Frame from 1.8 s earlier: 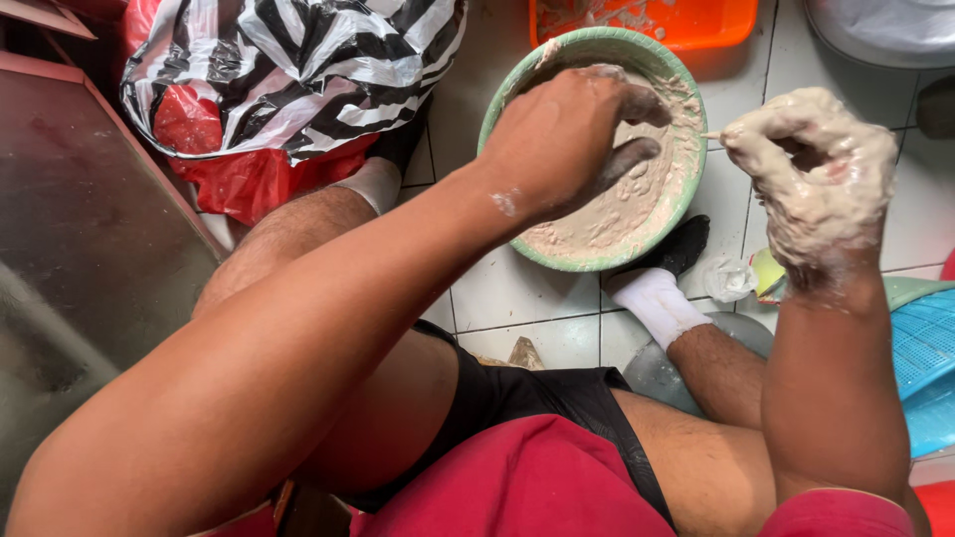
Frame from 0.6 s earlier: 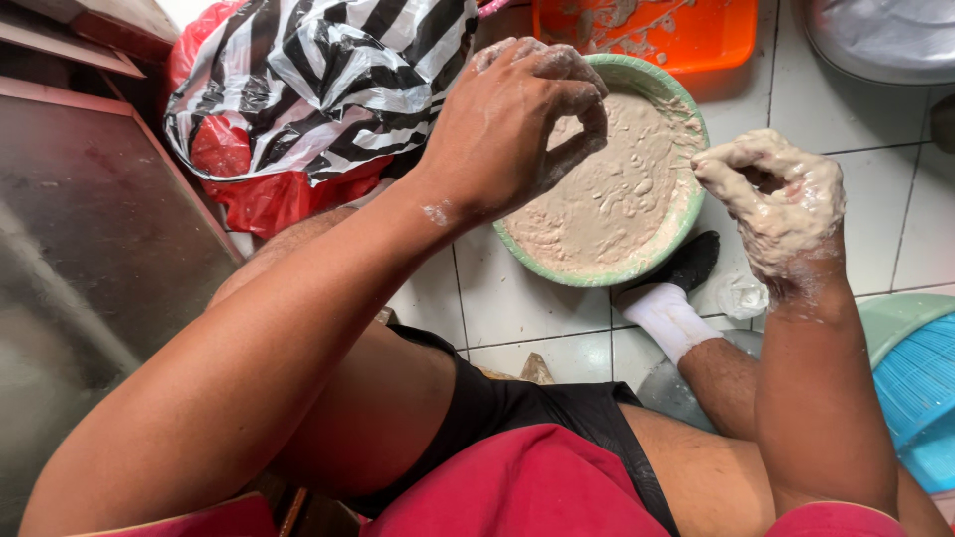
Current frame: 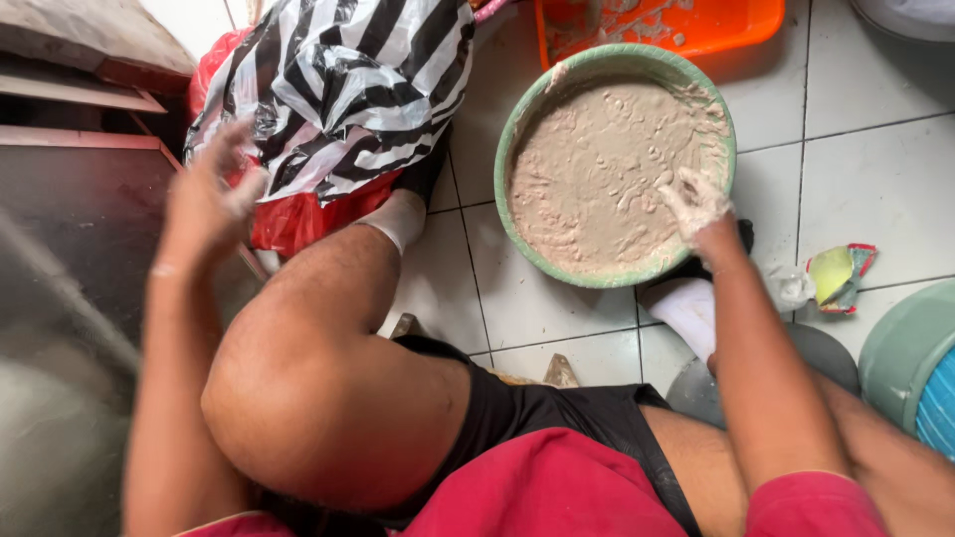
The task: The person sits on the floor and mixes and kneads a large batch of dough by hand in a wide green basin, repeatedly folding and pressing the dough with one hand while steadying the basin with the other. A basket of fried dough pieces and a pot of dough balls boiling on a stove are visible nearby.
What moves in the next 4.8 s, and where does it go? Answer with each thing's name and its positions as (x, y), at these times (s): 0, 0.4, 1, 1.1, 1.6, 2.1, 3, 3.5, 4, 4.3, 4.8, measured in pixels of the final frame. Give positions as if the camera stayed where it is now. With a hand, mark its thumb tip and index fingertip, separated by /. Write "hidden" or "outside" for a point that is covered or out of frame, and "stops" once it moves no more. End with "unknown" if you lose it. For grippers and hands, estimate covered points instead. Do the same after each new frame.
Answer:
batch of beige dough: (612, 176) (612, 176) (612, 164) (610, 164) (603, 149) (595, 190) (601, 158) (605, 172) (627, 187) (649, 209) (649, 204)
left hand: (268, 174)/(254, 121) (291, 222)/(287, 228) (485, 174)/(504, 179) (486, 177)/(503, 182) (484, 183)/(495, 185) (488, 175)/(500, 182) (496, 176)/(505, 187) (493, 164)/(497, 167) (472, 44)/(470, 23) outside outside
right hand: (660, 190)/(681, 169) (697, 160)/(698, 159) (687, 150)/(677, 150) (687, 154)/(675, 153) (646, 136)/(626, 130) (602, 288)/(601, 277) (608, 211)/(602, 187) (618, 202)/(621, 190) (646, 150)/(634, 149) (701, 147)/(658, 130) (678, 160)/(627, 153)

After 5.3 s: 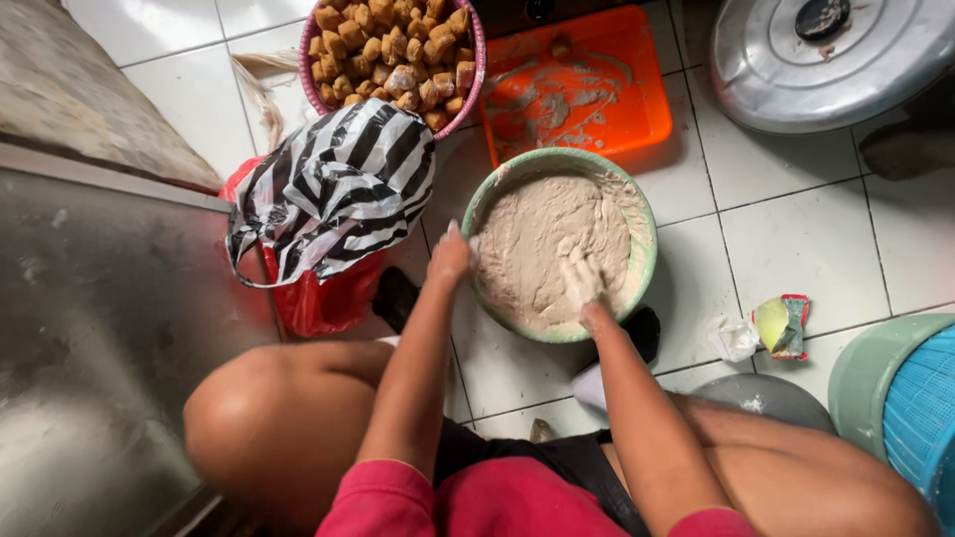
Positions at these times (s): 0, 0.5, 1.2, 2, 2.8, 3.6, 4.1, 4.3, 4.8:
wide green basin: (558, 245) (558, 261) (561, 275) (560, 272) (549, 274) (556, 288) stops
batch of beige dough: (555, 251) (561, 274) (563, 306) (559, 297) (546, 287) (559, 303) (562, 292) (574, 301) (565, 303)
left hand: (483, 230)/(454, 212) (480, 300)/(470, 297) (459, 267)/(471, 277) (469, 269)/(471, 275) (469, 290)/(441, 293) (460, 305)/(460, 309) stops
right hand: (562, 256)/(573, 248) (625, 249)/(621, 249) (597, 231)/(580, 232) (554, 342)/(553, 337) (548, 298)/(553, 294) (533, 308)/(541, 304) (569, 332)/(572, 317) (582, 352)/(590, 342) (553, 291)/(563, 292)

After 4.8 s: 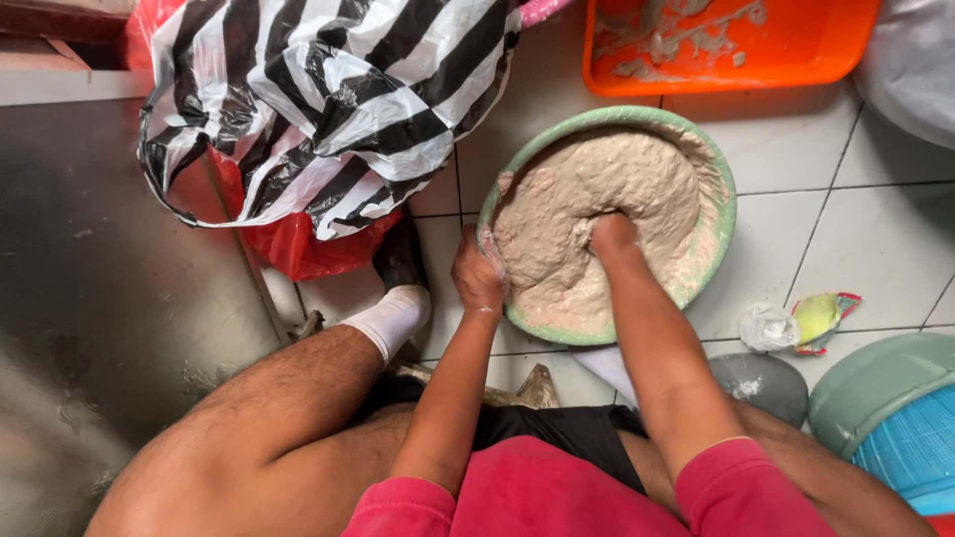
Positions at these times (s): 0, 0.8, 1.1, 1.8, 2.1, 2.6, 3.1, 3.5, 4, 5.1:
batch of beige dough: (597, 228) (603, 219) (593, 222) (595, 222) (590, 229) (577, 237) (577, 225) (584, 222) (592, 225) (596, 222)
left hand: (485, 228)/(482, 229) (489, 222)/(488, 223) (485, 221)/(481, 219) (484, 218)/(480, 214) (481, 226)/(478, 226) (478, 240)/(477, 239) (479, 222)/(479, 216) (481, 219)/(475, 213) (487, 220)/(481, 214) (491, 211)/(489, 207)
right hand: (587, 212)/(597, 213) (571, 268)/(575, 265) (567, 234)/(571, 231) (571, 241)/(573, 234) (668, 212)/(673, 205) (614, 172)/(602, 171) (556, 278)/(558, 274) (594, 244)/(597, 241) (624, 263)/(645, 252) (609, 217)/(621, 200)

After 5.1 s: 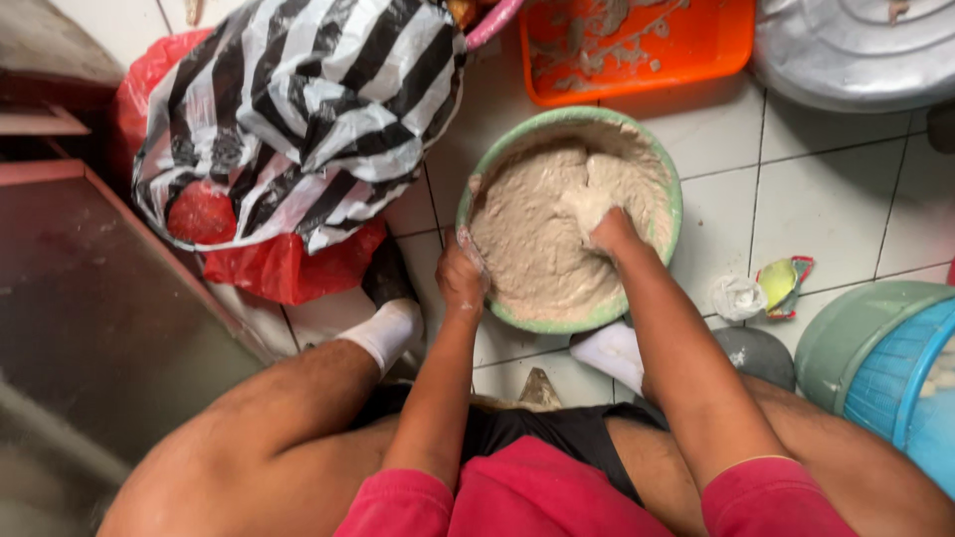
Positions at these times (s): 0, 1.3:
right hand: (572, 224)/(580, 208) (560, 245)/(562, 244)

